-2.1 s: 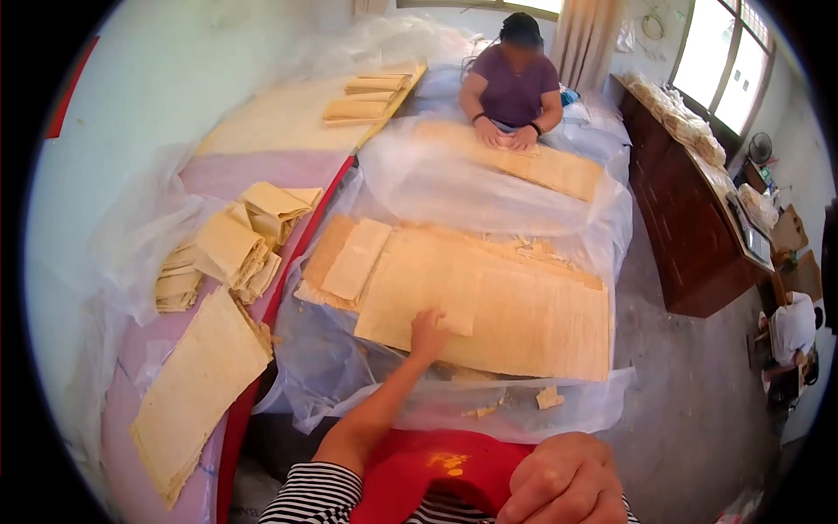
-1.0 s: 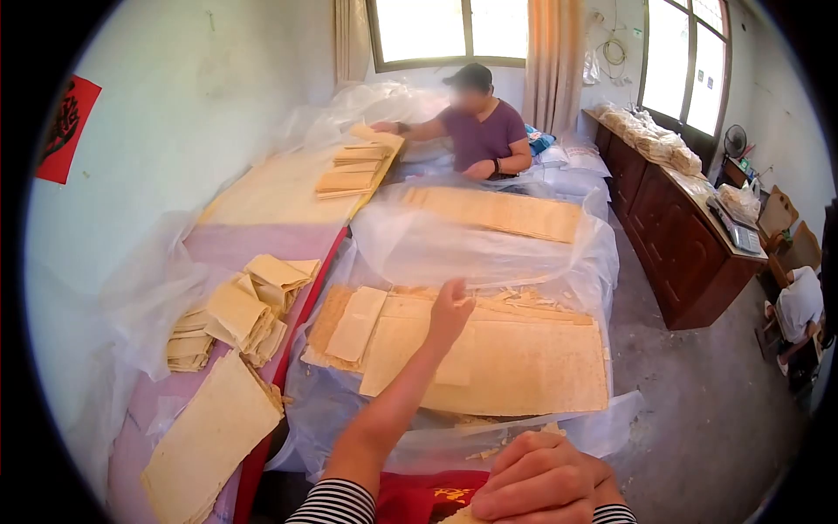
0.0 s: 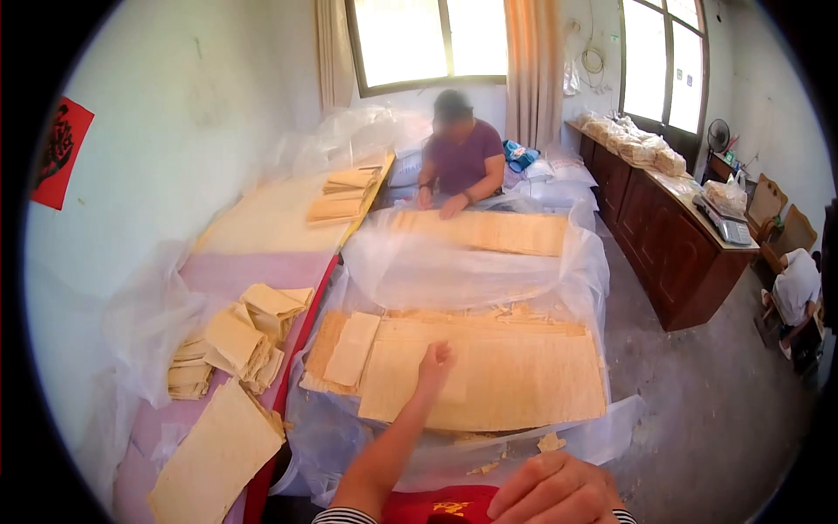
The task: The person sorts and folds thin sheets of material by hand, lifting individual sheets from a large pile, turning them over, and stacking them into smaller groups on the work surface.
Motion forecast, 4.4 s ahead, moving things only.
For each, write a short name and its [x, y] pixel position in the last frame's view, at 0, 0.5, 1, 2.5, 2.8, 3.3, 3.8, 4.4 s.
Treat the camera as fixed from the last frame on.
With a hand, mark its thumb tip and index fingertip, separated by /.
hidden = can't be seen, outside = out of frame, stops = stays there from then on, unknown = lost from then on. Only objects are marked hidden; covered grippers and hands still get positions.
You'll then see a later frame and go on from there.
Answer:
large thin yellow sheet: [482, 375] [482, 375] [482, 375] [471, 374] [466, 371] stops
left hand: [453, 358]/[445, 344] [450, 365]/[444, 354] [448, 320]/[442, 305] [382, 408]/[377, 410] [384, 411]/[380, 416] [392, 410]/[382, 407] [377, 407]/[370, 400] [369, 406]/[367, 407]
right hand: outside outside outside outside [363, 406]/[366, 390] [394, 395]/[392, 401] [382, 403]/[386, 401] [418, 372]/[417, 371]

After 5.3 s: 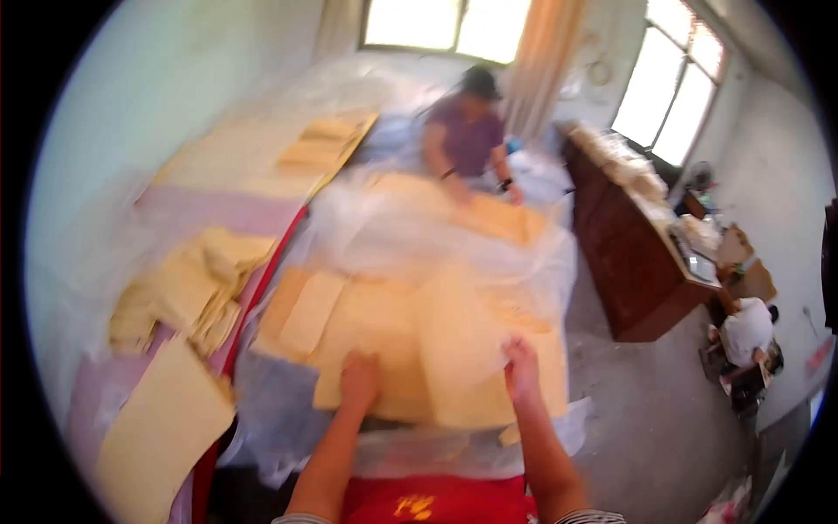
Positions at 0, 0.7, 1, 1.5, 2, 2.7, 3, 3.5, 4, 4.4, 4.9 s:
large thin yellow sheet: [461, 343] [478, 348] [445, 355] [484, 361] [492, 369] [490, 369] [495, 362] [550, 352] [658, 344] [608, 330] [553, 356]
left hand: [375, 374]/[371, 357] [442, 389]/[437, 360] [383, 359]/[385, 346] [483, 393]/[483, 366] [494, 412]/[493, 383] [445, 381]/[445, 381] [462, 371]/[463, 370] [461, 387]/[464, 366] [464, 388]/[466, 365] [463, 380]/[463, 355] [509, 356]/[507, 324]
right hand: [500, 350]/[499, 345] [493, 387]/[487, 378] [453, 390]/[462, 373] [454, 396]/[462, 382] [525, 376]/[533, 363] [484, 386]/[490, 369] [467, 404]/[475, 378] [560, 374]/[560, 366] [671, 361]/[672, 353] [635, 356]/[630, 341] [606, 361]/[595, 347]

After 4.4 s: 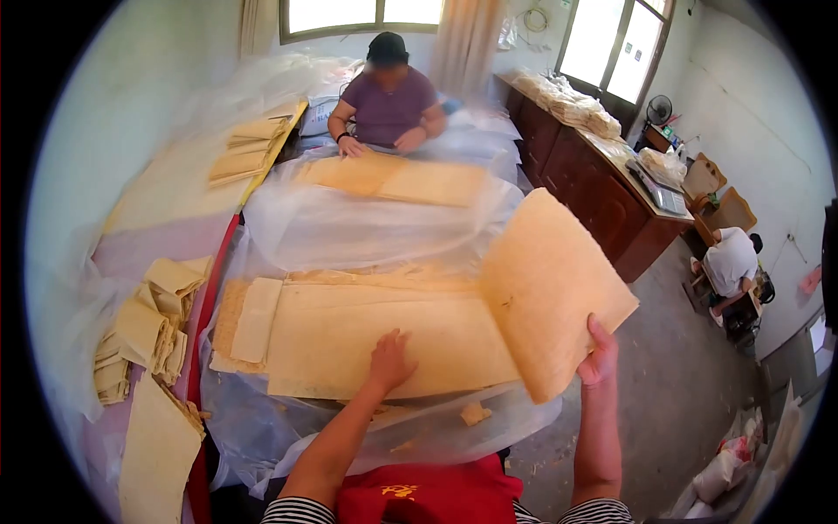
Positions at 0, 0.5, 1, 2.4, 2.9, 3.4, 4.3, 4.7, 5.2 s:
large thin yellow sheet: [555, 291] [493, 328] [505, 299] [378, 353] [376, 351] [388, 330] [360, 356] [349, 344] [331, 349]
small white wad: hidden hidden hidden [173, 474] [171, 473] [171, 468] [311, 367] [316, 354] [322, 340]
left hand: [411, 364]/[406, 338] [435, 339]/[429, 303] [337, 396]/[330, 382] [197, 470]/[199, 469] [175, 481]/[165, 484] [174, 475]/[169, 477] [305, 381]/[300, 371] [345, 346]/[346, 342] [322, 344]/[322, 340]
right hand: [593, 318]/[586, 299] [558, 328]/[545, 311] [565, 319]/[552, 301] [427, 350]/[423, 337] [422, 355]/[415, 343] [425, 343]/[409, 333] [412, 347]/[413, 343] [413, 351]/[414, 347] [417, 332]/[435, 315]

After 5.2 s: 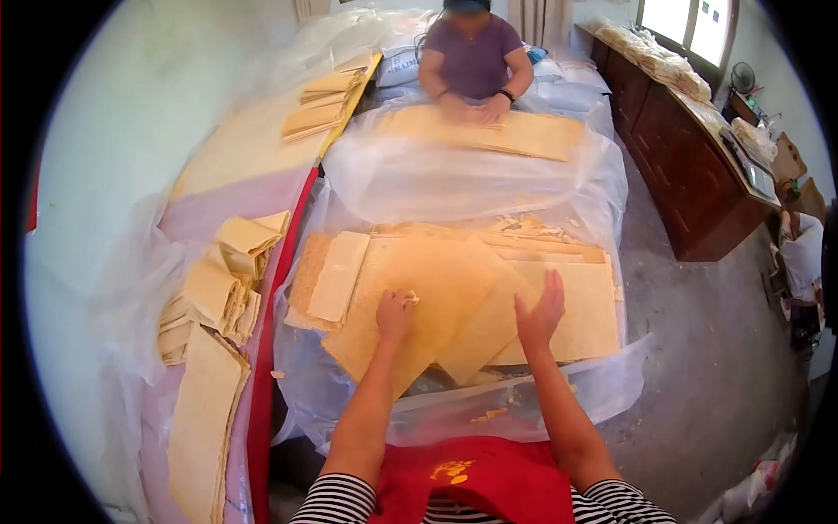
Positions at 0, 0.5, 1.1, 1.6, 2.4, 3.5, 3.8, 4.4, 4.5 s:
small white wad: [410, 297] [394, 289] [360, 269] [299, 262] [559, 316] [622, 293] [508, 313] [265, 424] [258, 439]
left hand: [410, 303]/[410, 298] [400, 300]/[397, 293] [360, 275]/[361, 273] [298, 270]/[297, 263] [491, 321]/[489, 294] [488, 312]/[485, 299] [495, 324]/[493, 303] [266, 430]/[263, 429] [256, 440]/[253, 440]
right hand: [516, 296]/[535, 279] [445, 319]/[447, 293] [443, 316]/[445, 290] [444, 321]/[447, 294] [565, 310]/[569, 305] [636, 296]/[635, 293] [509, 316]/[508, 308] [445, 361]/[440, 357] [446, 361]/[441, 359]

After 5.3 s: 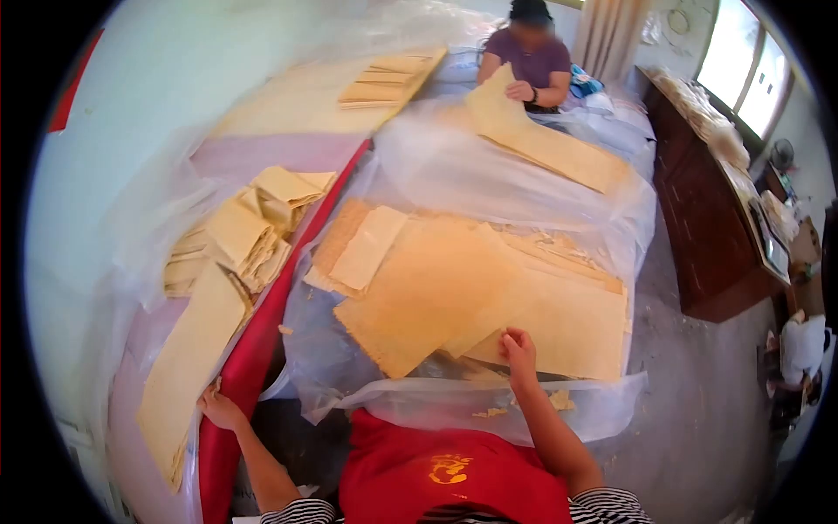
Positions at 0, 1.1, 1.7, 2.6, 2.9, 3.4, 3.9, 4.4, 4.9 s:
large thin yellow sheet: [432, 291] [430, 282] [459, 265] [490, 323] [507, 324] [494, 334] [498, 316] [501, 314] [509, 292]
left hand: [216, 394]/[209, 387] [472, 313]/[461, 295] [454, 295]/[471, 285] [425, 338]/[436, 332] [438, 338]/[446, 330] [446, 333]/[447, 324] [441, 312]/[442, 305] [443, 314]/[442, 304] [473, 327]/[467, 317]
right hand: [504, 338]/[504, 333] [480, 283]/[480, 276] [501, 328]/[498, 307] [543, 347]/[543, 334] [502, 361]/[496, 339] [482, 383]/[481, 358] [532, 360]/[535, 342] [510, 376]/[519, 352] [509, 347]/[508, 342]

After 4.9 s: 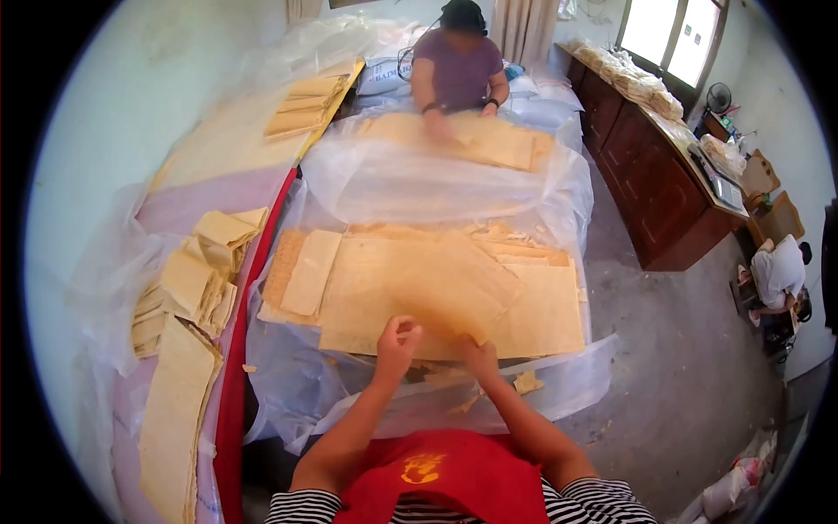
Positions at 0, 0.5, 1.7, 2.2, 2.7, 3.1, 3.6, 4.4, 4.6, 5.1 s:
large thin yellow sheet: [452, 288] [461, 284] [466, 300] [464, 291] [446, 292] [436, 289] [265, 256] [189, 273] stops
large thin yellow sheet: [504, 321] [504, 321] [504, 321] [504, 321] [504, 321] [504, 321] [504, 321] [504, 321] [449, 300] [412, 286]
left hand: [418, 329]/[411, 321] [452, 320]/[449, 296] [422, 300]/[425, 294] [424, 285]/[414, 274] [424, 290]/[417, 281] [422, 306]/[415, 284] [241, 290]/[241, 281] [330, 339]/[314, 326] [328, 331]/[324, 326] [333, 295]/[334, 290]
right hand: [462, 342]/[460, 337] [482, 312]/[480, 312] [508, 314]/[504, 312] [505, 291]/[516, 281] [454, 316]/[460, 288] [476, 306]/[465, 293] [423, 280]/[415, 262] [456, 357]/[452, 329] [460, 350]/[452, 329] [484, 346]/[478, 328]

